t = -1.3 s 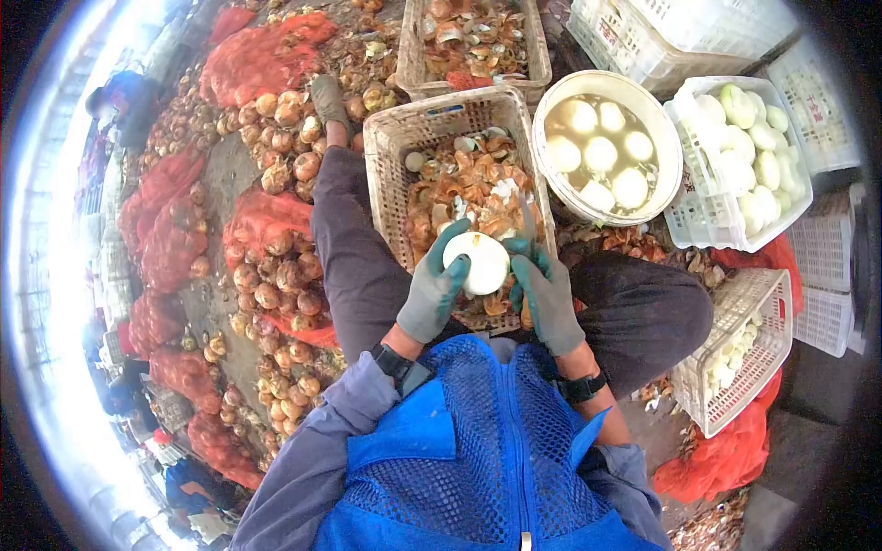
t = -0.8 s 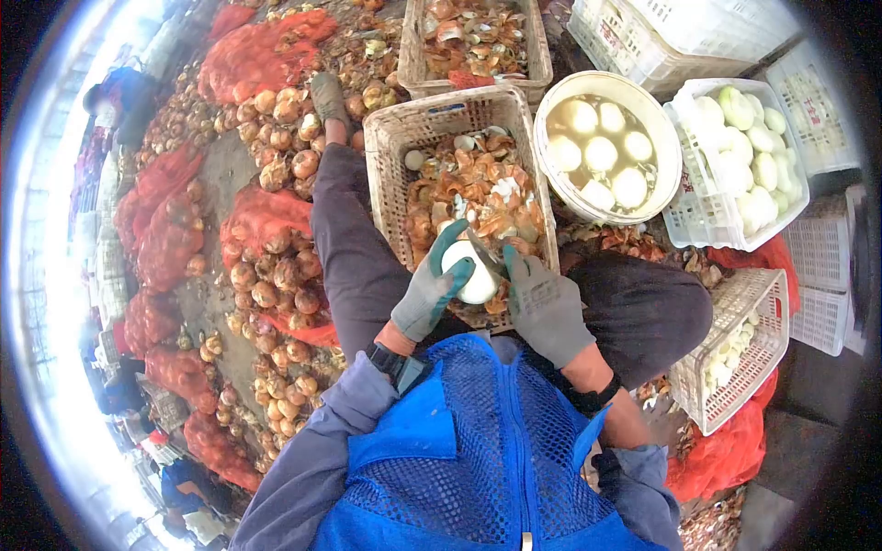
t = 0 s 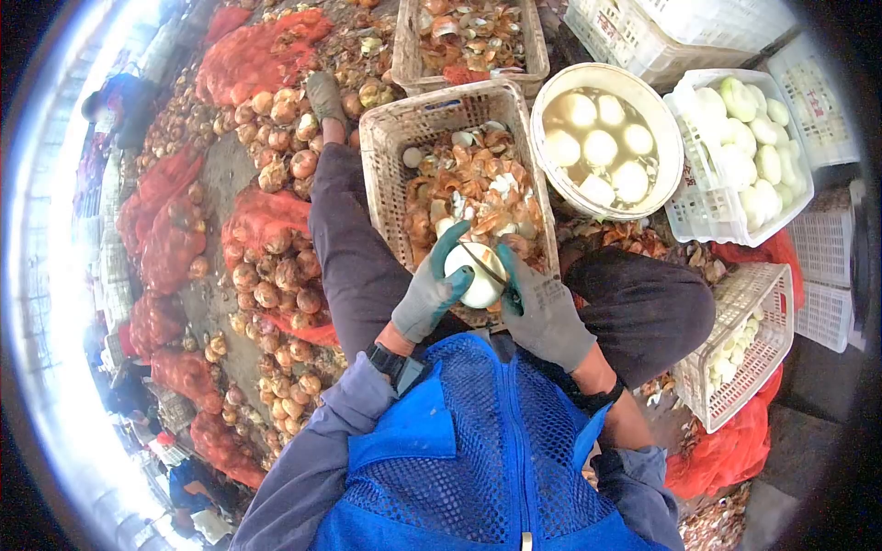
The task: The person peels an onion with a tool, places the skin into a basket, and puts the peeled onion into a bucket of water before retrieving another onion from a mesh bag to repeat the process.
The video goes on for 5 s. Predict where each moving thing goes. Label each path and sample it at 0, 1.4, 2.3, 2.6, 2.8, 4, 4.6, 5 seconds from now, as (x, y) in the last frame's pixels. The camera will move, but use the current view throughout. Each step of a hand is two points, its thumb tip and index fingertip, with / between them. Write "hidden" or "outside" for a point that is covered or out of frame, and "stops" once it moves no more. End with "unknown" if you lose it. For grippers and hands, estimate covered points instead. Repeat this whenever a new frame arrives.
peeled white onion: (474, 274) (475, 248) (603, 145) stops
small peeling knife: (484, 267) hidden hidden (512, 268) (508, 261) (486, 235) (487, 230) (472, 217)
brown-skinned onion: hidden hidden hidden hidden hidden hidden (349, 282) (327, 281)
left hand: (473, 270)/(466, 226) (455, 206)/(511, 192) (575, 138)/(576, 138) (360, 163)/(380, 146) (268, 225)/(276, 208) (306, 297)/(296, 298) (355, 277)/(341, 280) (312, 281)/(323, 271)
right hand: (507, 297)/(509, 247) (523, 289)/(531, 256) (520, 296)/(527, 268) (515, 295)/(524, 259) (518, 290)/(515, 261) (497, 261)/(498, 238) (498, 261)/(500, 238) (481, 252)/(483, 226)

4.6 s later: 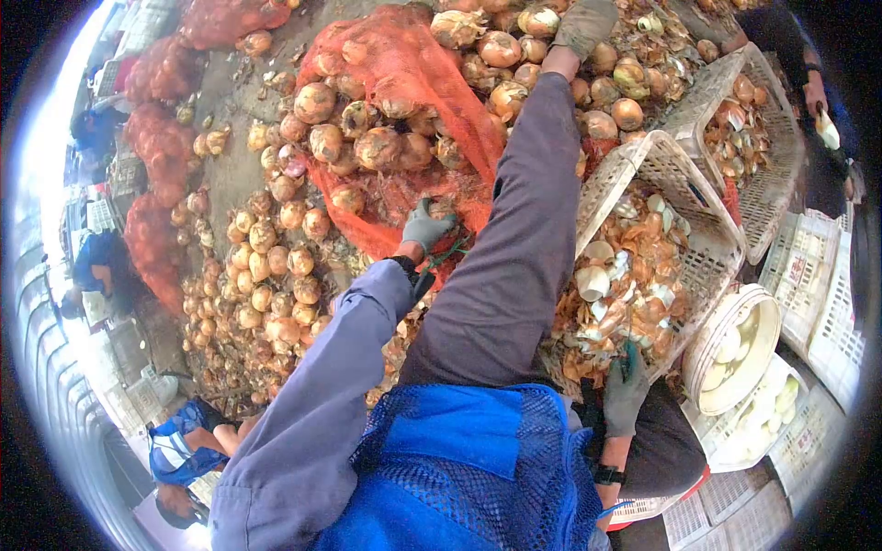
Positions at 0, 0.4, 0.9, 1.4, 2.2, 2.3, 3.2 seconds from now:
small peeling knife: (630, 328) (643, 326) (666, 324) (703, 388) (668, 382) (666, 381) hidden
brown-skinned onion: (441, 211) (437, 211) (525, 246) (633, 393) (635, 390) (637, 392) (623, 373)
left hand: (455, 216)/(429, 198) (421, 198)/(438, 193) (474, 211)/(523, 195) (636, 397)/(647, 358) (643, 399)/(645, 368) (648, 400)/(649, 368) (636, 380)/(641, 362)
right hand: (617, 362)/(631, 344) (625, 360)/(643, 340) (629, 372)/(643, 339) (666, 401)/(657, 399) (625, 420)/(663, 404) (624, 420)/(661, 401) (618, 390)/(655, 369)

